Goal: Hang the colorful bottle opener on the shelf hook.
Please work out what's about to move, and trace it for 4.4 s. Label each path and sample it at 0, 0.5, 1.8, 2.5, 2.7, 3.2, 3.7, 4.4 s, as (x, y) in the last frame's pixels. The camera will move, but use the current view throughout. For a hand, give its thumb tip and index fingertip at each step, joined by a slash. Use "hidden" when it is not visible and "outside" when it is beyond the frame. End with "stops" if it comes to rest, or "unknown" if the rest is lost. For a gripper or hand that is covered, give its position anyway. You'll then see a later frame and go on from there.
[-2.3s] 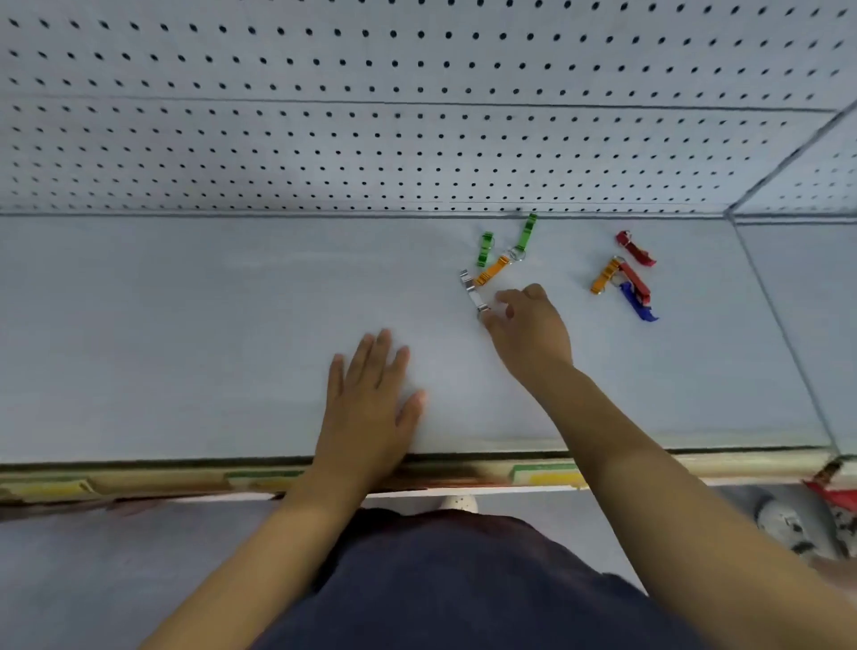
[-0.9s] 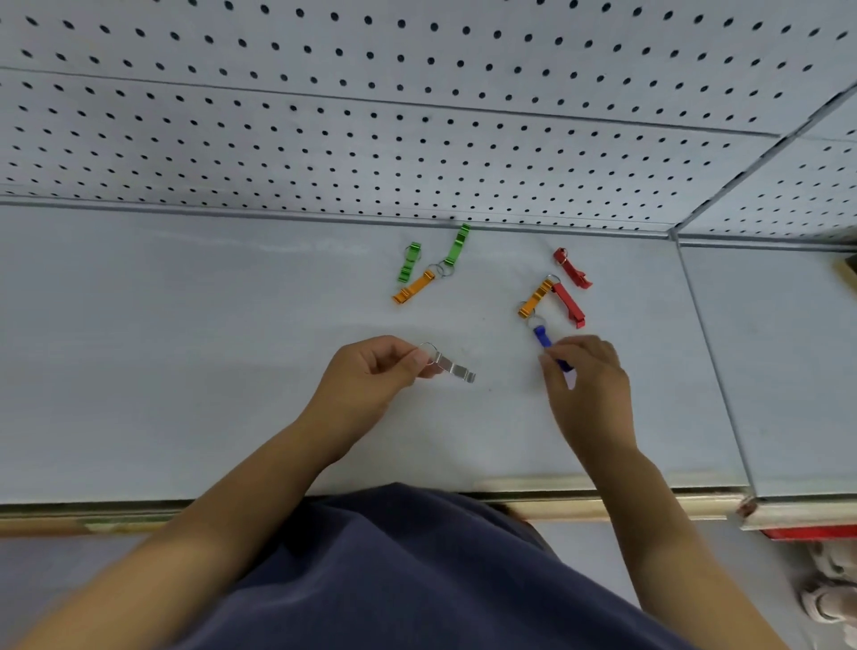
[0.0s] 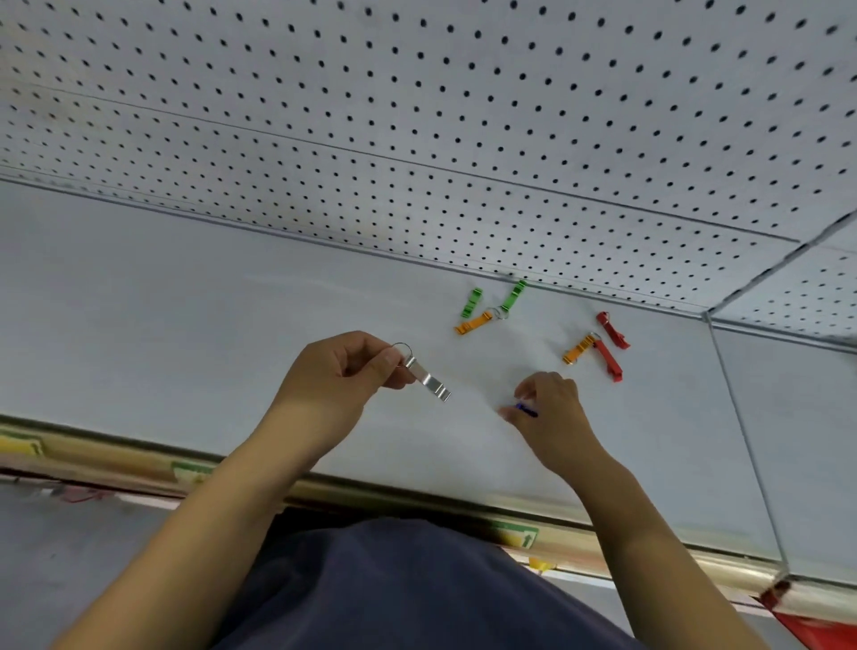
silver bottle opener keychain: (427, 379) (277, 350) outside outside outside outside outside hidden
blue bottle opener keychain: (526, 409) (376, 382) outside outside outside outside outside outside
left hand: (397, 350)/(409, 364) (253, 305)/(274, 317) outside outside outside outside outside (29, 63)/(38, 27)
right hand: (503, 405)/(516, 399) (397, 361)/(395, 357) unknown

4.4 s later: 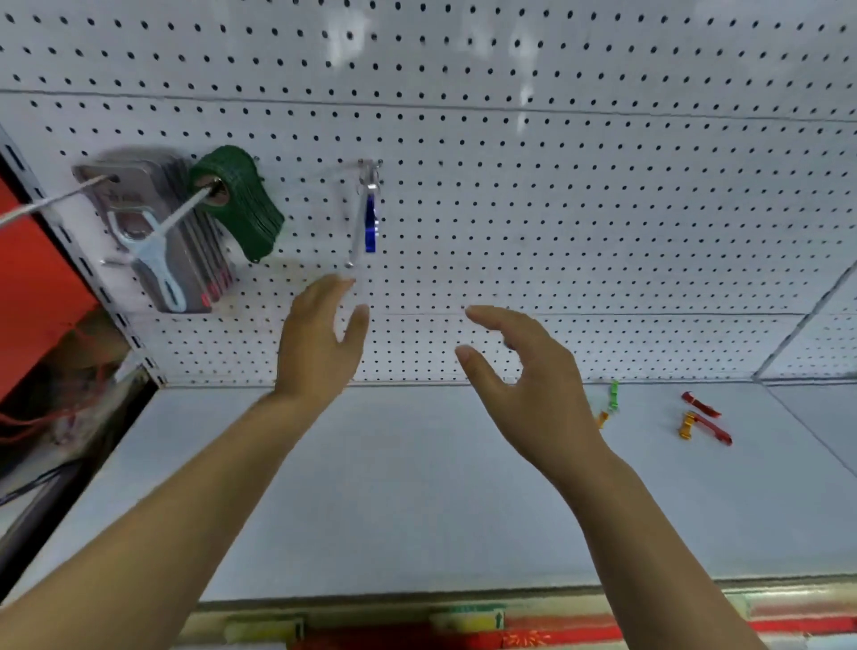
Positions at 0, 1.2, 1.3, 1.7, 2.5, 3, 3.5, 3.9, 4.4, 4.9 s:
orange bottle opener keychain: (601, 420) (599, 462) (598, 464) (593, 478) (583, 435) (517, 354) (394, 355) (343, 344) (326, 324) (355, 257)
green bottle opener keychain: (613, 395) (613, 395) (613, 395) (616, 393) (614, 409) (574, 363) (453, 358) (411, 333) (401, 346) (343, 333)
left hand: (363, 308)/(353, 285) (548, 468)/(543, 467) (572, 460)/(567, 456) (600, 441)/(583, 439) (581, 418)/(568, 420) (505, 324)/(500, 324) (394, 308)/(384, 288) (355, 291)/(348, 272) (350, 260)/(344, 265) (368, 206)/(366, 204)
right hand: (463, 349)/(467, 311) (622, 463)/(597, 447) (642, 442)/(616, 423) (618, 408)/(606, 399) (619, 400)/(623, 403) (577, 331)/(582, 329) (459, 308)/(469, 309) (412, 270)/(426, 273) (400, 284)/(408, 288) (347, 266)/(349, 269)

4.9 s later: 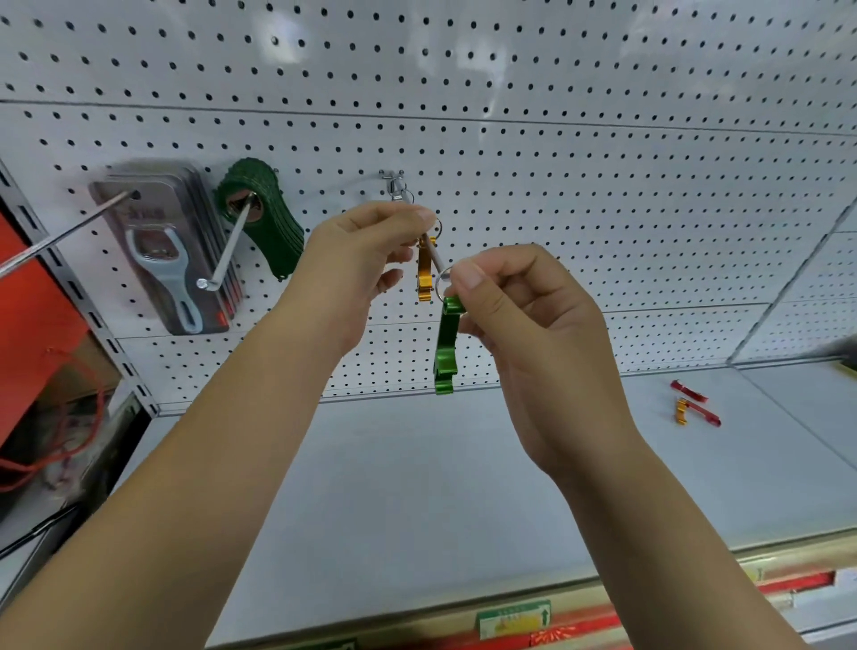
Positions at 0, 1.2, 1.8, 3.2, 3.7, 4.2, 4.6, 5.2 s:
orange bottle opener keychain: (424, 269) (395, 229) hidden hidden hidden hidden hidden hidden
green bottle opener keychain: (447, 344) (406, 235) stops
green bottle opener keychain: hidden hidden hidden (604, 406) (620, 450) (618, 459) (627, 476) hidden
orange bottle opener keychain: (680, 411) (680, 411) (680, 411) (670, 426) (681, 467) (690, 483) (691, 480) (691, 446)
left hand: (433, 220)/(431, 218) (395, 178)/(398, 177) (382, 332)/(374, 304) (627, 442)/(610, 438) (632, 450)/(616, 445) (627, 457)/(621, 455) (632, 457)/(621, 462) (634, 444)/(614, 448)
right hand: (462, 279)/(466, 283) (416, 199)/(414, 204) (452, 299)/(449, 270) (687, 460)/(674, 442) (691, 482)/(669, 452) (694, 484)/(690, 471) (689, 481)/(685, 470) (704, 439)/(697, 432)

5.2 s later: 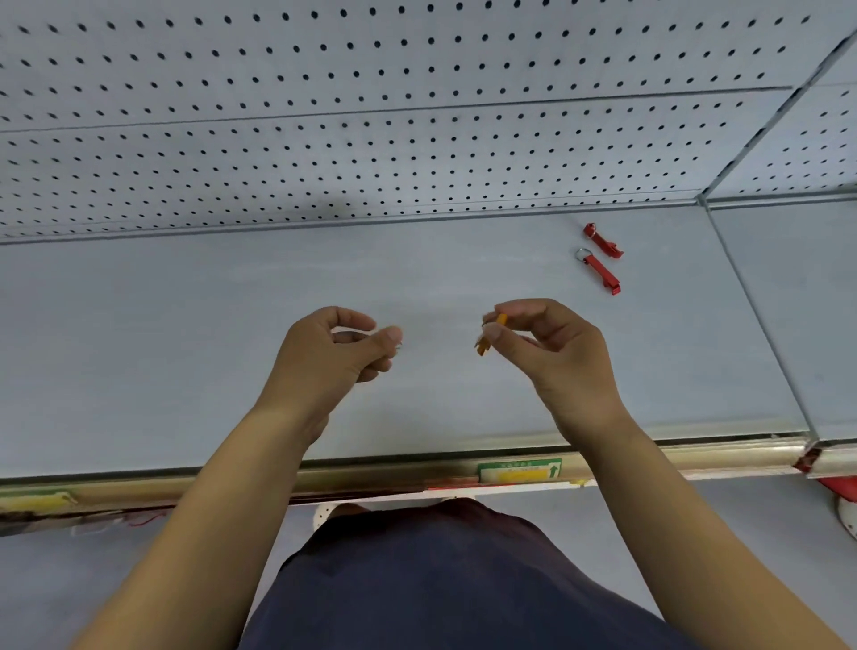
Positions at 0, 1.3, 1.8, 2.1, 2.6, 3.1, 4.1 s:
orange bottle opener keychain: (490, 334) hidden hidden outside hidden outside outside
left hand: (394, 329)/(378, 329) outside unknown
right hand: (491, 330)/(496, 317) outside unknown

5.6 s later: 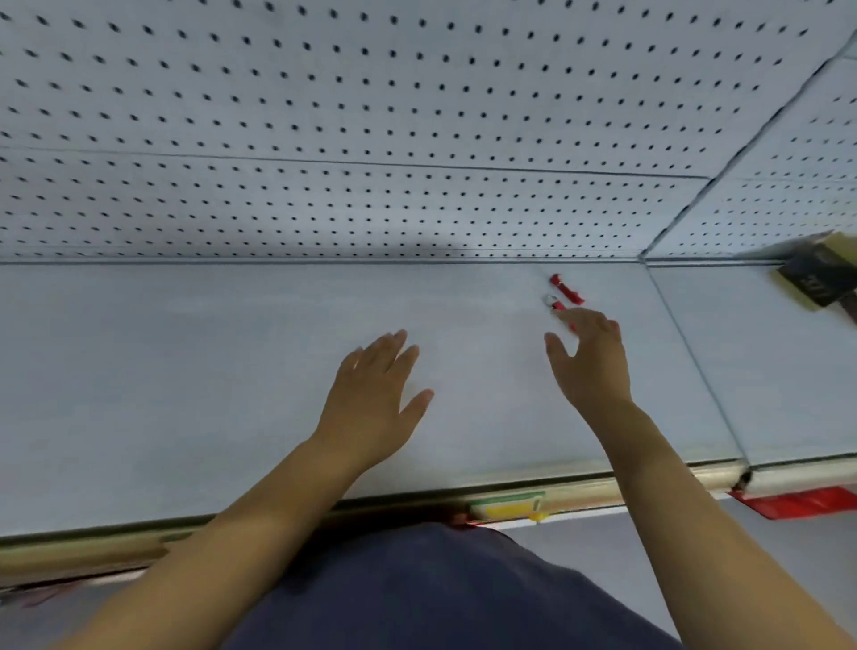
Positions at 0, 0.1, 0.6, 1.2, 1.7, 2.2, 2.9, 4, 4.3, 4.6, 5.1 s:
red bottle opener keychain: (561, 312) (561, 312) (520, 346) (520, 343) (499, 322) (303, 323) outside hidden hidden hidden hidden
dark red bottle opener keychain: (566, 290) (566, 290) (566, 290) (566, 287) (539, 272) (397, 284) outside outside hidden hidden hidden
left hand: (428, 383)/(414, 338) (452, 384)/(435, 346) (486, 350)/(476, 334) (490, 332)/(490, 334) (481, 293)/(483, 305) (249, 290)/(274, 303) outside unknown
right hand: (551, 338)/(560, 318) (568, 334)/(576, 317) (537, 349)/(537, 335) (560, 288)/(557, 283) (556, 248)/(552, 261) (378, 246)/(395, 256) unknown

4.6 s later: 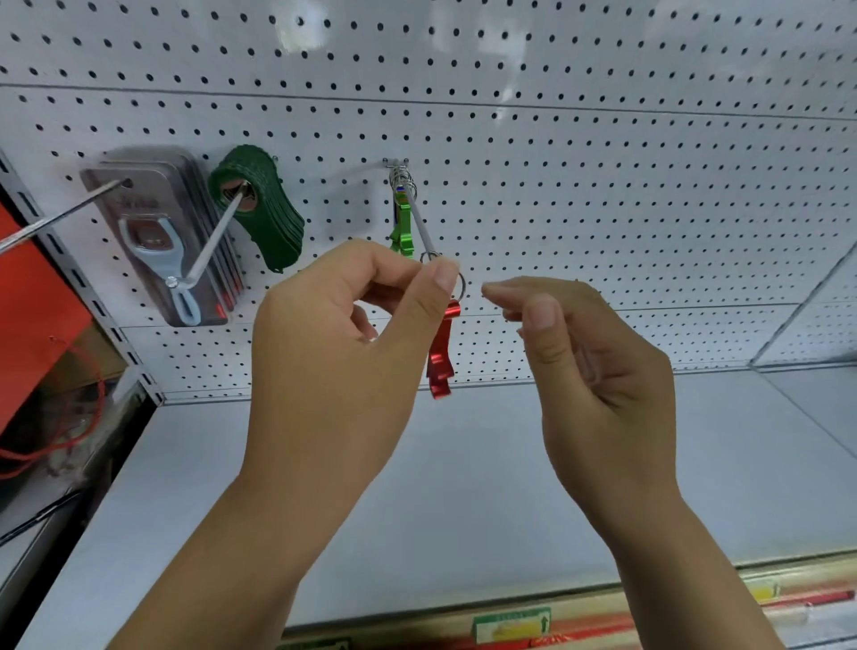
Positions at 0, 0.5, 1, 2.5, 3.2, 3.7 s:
red bottle opener keychain: (441, 350) (432, 319) (406, 261) (410, 244) stops
dark red bottle opener keychain: hidden hidden (415, 255) (404, 255) (402, 256) (396, 248)
left hand: (456, 256)/(444, 286) (442, 232)/(447, 262) (411, 191)/(407, 226) (389, 226)/(385, 230) (375, 247)/(394, 226) (365, 208)/(390, 187)
right hand: (542, 299)/(496, 291) (481, 305)/(462, 261) (462, 311)/(446, 273) (442, 250)/(432, 234) (404, 243)/(392, 251) (464, 179)/(419, 196)

